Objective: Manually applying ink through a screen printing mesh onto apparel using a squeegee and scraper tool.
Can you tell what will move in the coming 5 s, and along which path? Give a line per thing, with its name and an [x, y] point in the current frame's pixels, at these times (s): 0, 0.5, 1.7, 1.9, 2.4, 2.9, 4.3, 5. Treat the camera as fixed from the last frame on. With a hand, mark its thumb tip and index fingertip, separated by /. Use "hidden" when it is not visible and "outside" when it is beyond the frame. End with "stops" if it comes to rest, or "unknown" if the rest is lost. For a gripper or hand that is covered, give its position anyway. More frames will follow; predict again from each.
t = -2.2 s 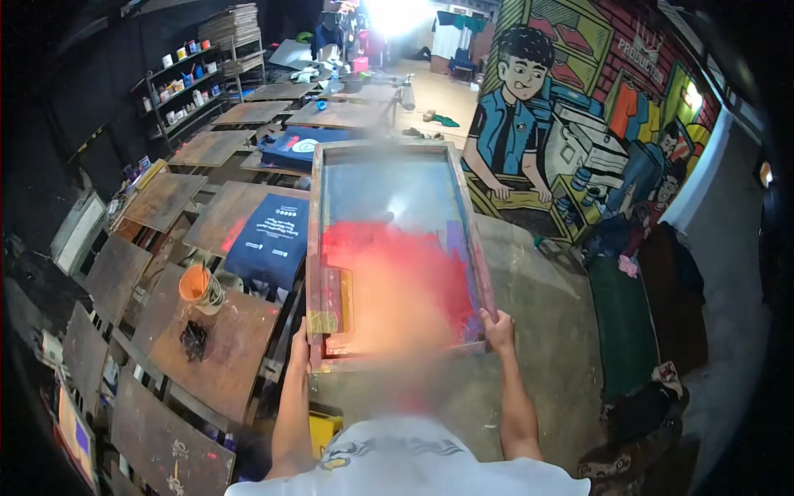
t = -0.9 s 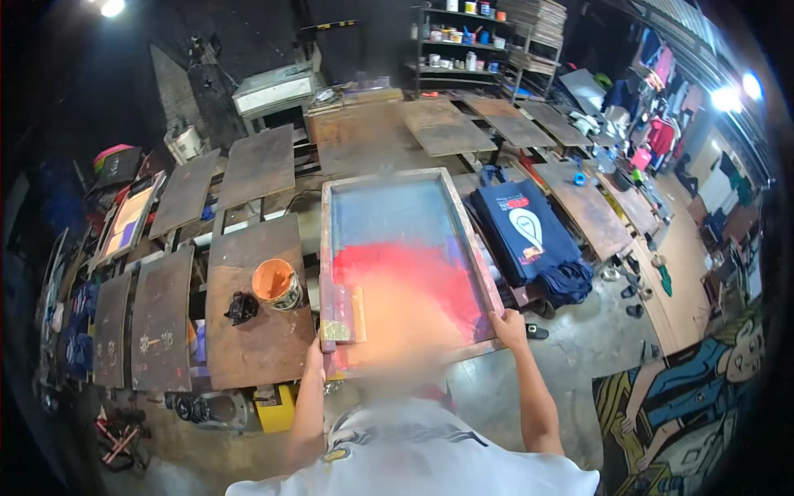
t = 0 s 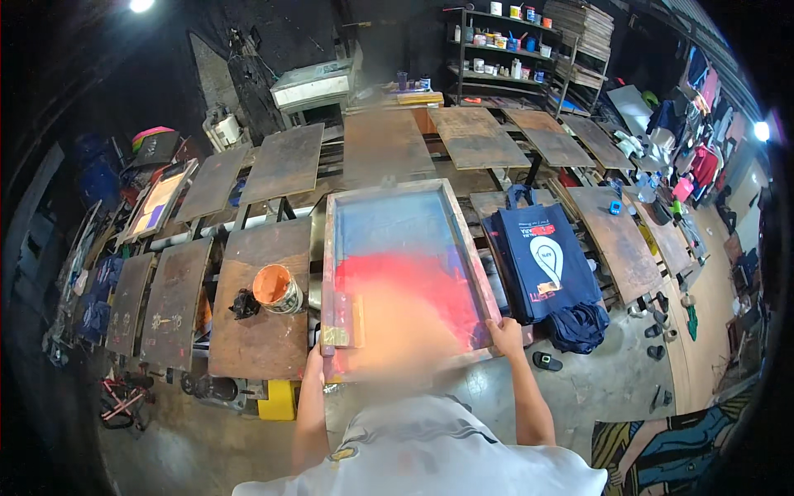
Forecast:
tub of orange ink: [277, 290] [277, 290] [277, 290] [277, 290] [277, 290] [277, 290] [277, 290] [290, 309]
left hand: [322, 339]/[335, 337] [326, 339]/[342, 341] [311, 345]/[324, 348] [311, 345]/[323, 347] [319, 356]/[331, 354] [274, 335]/[283, 334] [253, 284]/[267, 278] [261, 311]/[278, 306]
right hand: [488, 321]/[499, 331] [483, 329]/[494, 339] [481, 328]/[492, 335] [479, 328]/[490, 334] [492, 321]/[502, 312] [314, 287]/[316, 272] [281, 287]/[283, 284] [278, 293]/[279, 290]

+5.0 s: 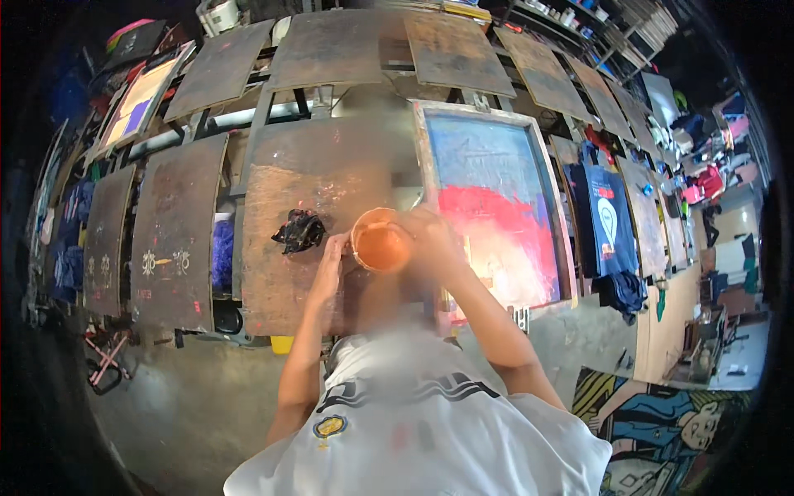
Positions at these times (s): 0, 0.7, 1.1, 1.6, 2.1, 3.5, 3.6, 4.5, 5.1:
tub of orange ink: [382, 242] [379, 241] [379, 241] [379, 249] [377, 254] [396, 270] [404, 272] [429, 267] [455, 262]
long thin ink spatula: [395, 228] [388, 236] [388, 233] [388, 247] [385, 253] [409, 267] [423, 268] [455, 270] [483, 260]
left hand: [337, 244]/[352, 234] [377, 275]/[363, 227] [377, 274]/[361, 228] [379, 277]/[354, 236] [379, 281]/[356, 239] [417, 285]/[366, 274] [421, 285]/[369, 277] [436, 281]/[390, 266] [465, 291]/[428, 249]
right hand: [396, 228]/[395, 224] [396, 241]/[397, 240] [400, 238]/[404, 241] [395, 247]/[396, 245] [397, 259]/[396, 256] [417, 273]/[419, 273] [427, 276]/[428, 274] [459, 272]/[458, 267] [486, 266]/[485, 262]

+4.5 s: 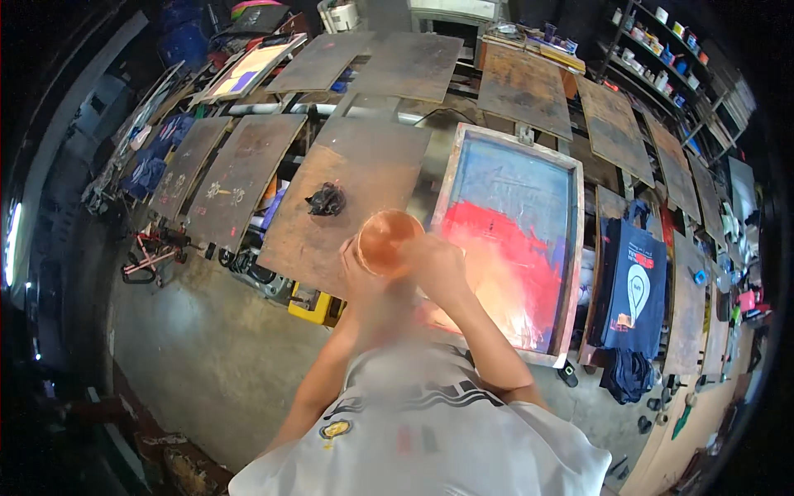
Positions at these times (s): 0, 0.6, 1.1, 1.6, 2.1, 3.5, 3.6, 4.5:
tub of orange ink: [390, 244] [411, 246] [398, 251] [393, 257] [379, 245] [386, 245] [385, 244] [396, 245]
long thin ink spatula: [402, 248] [421, 243] [421, 251] [410, 263] [390, 257] [381, 237] [389, 233] [404, 236]
left hand: [404, 267]/[363, 235] [419, 281]/[400, 233] [390, 275]/[379, 228] [387, 278]/[374, 231] [375, 269]/[352, 228] [384, 277]/[363, 229] [385, 276]/[364, 229] [395, 275]/[372, 226]
right hand: [407, 253]/[407, 248] [425, 250]/[425, 247] [422, 278]/[417, 271] [418, 283]/[409, 273] [409, 265]/[407, 265] [391, 242]/[393, 243] [394, 245]/[395, 243] [410, 250]/[413, 249]

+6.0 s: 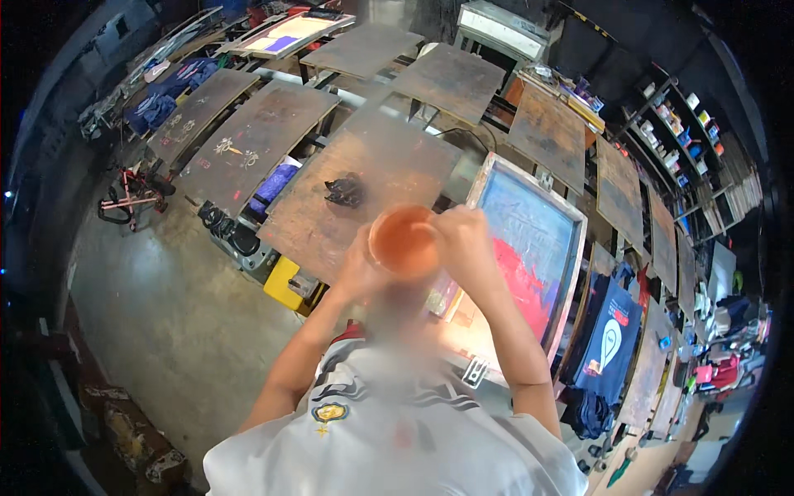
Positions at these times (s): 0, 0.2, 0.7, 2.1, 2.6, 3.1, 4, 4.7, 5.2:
tub of orange ink: [406, 242] [403, 242] [393, 246] [385, 239] [379, 231] [379, 230] [391, 232] [391, 225] [382, 198]
long thin ink spatula: [424, 227] [424, 224] [408, 238] [415, 246] [405, 244] [399, 240] [413, 251] [412, 247] [424, 246]
left hand: [410, 273]/[385, 224] [404, 275]/[385, 224] [386, 273]/[368, 226] [375, 266]/[378, 219] [371, 260]/[371, 214] [371, 262]/[371, 216] [382, 264]/[383, 216] [385, 257]/[375, 208] [396, 235]/[377, 194]
right hand: [434, 236]/[436, 240] [433, 231]/[433, 228] [403, 254]/[409, 254] [413, 249]/[420, 251] [403, 245]/[412, 249] [406, 248]/[409, 242] [417, 257]/[424, 266] [436, 258]/[438, 268] [456, 268]/[450, 271]

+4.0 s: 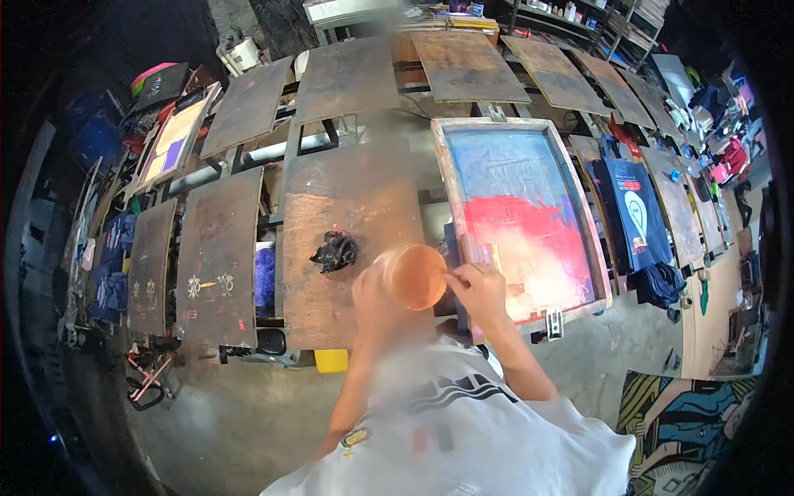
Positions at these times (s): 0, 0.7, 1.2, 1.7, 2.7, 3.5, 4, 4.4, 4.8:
tub of orange ink: [414, 277] [408, 268] [386, 256] [382, 245] [389, 245] stops
long thin ink spatula: [440, 273] [438, 273] [445, 260] [477, 230] [536, 255] [534, 294] [526, 299] [533, 297] [545, 292]
left hand: [420, 301]/[391, 262] [416, 292]/[377, 257] [421, 276]/[370, 246] [402, 262]/[358, 253] [474, 297]/[461, 294] [457, 269]/[447, 273] stops
right hand: [448, 276]/[459, 279] [468, 267]/[474, 273] [487, 259]/[484, 265] [510, 276]/[504, 273] [558, 291]/[553, 287] [561, 291]/[557, 284] [552, 294]/[547, 290] [561, 291]/[555, 288] [566, 288]/[562, 282]

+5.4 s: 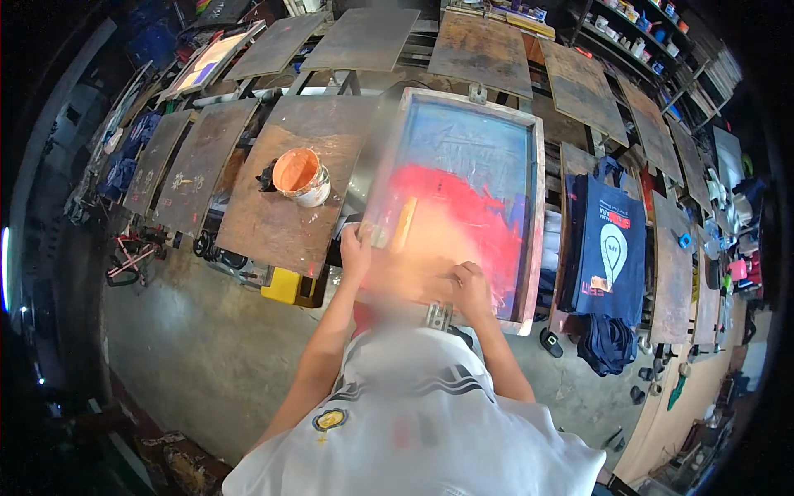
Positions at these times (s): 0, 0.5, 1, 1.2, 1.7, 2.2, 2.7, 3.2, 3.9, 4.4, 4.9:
long thin ink spatula: [432, 275] [451, 281] [430, 278] [438, 281] [444, 282] [428, 280] [446, 281] [433, 279] stops
right hand: [456, 280]/[453, 275] [479, 288]/[477, 282] [452, 285]/[450, 278] [462, 289]/[460, 281] [469, 289]/[467, 283] [452, 290]/[450, 283] [472, 293]/[468, 279] [458, 287]/[456, 280] [456, 301]/[449, 279] [454, 299]/[450, 278] [459, 291]/[454, 284]

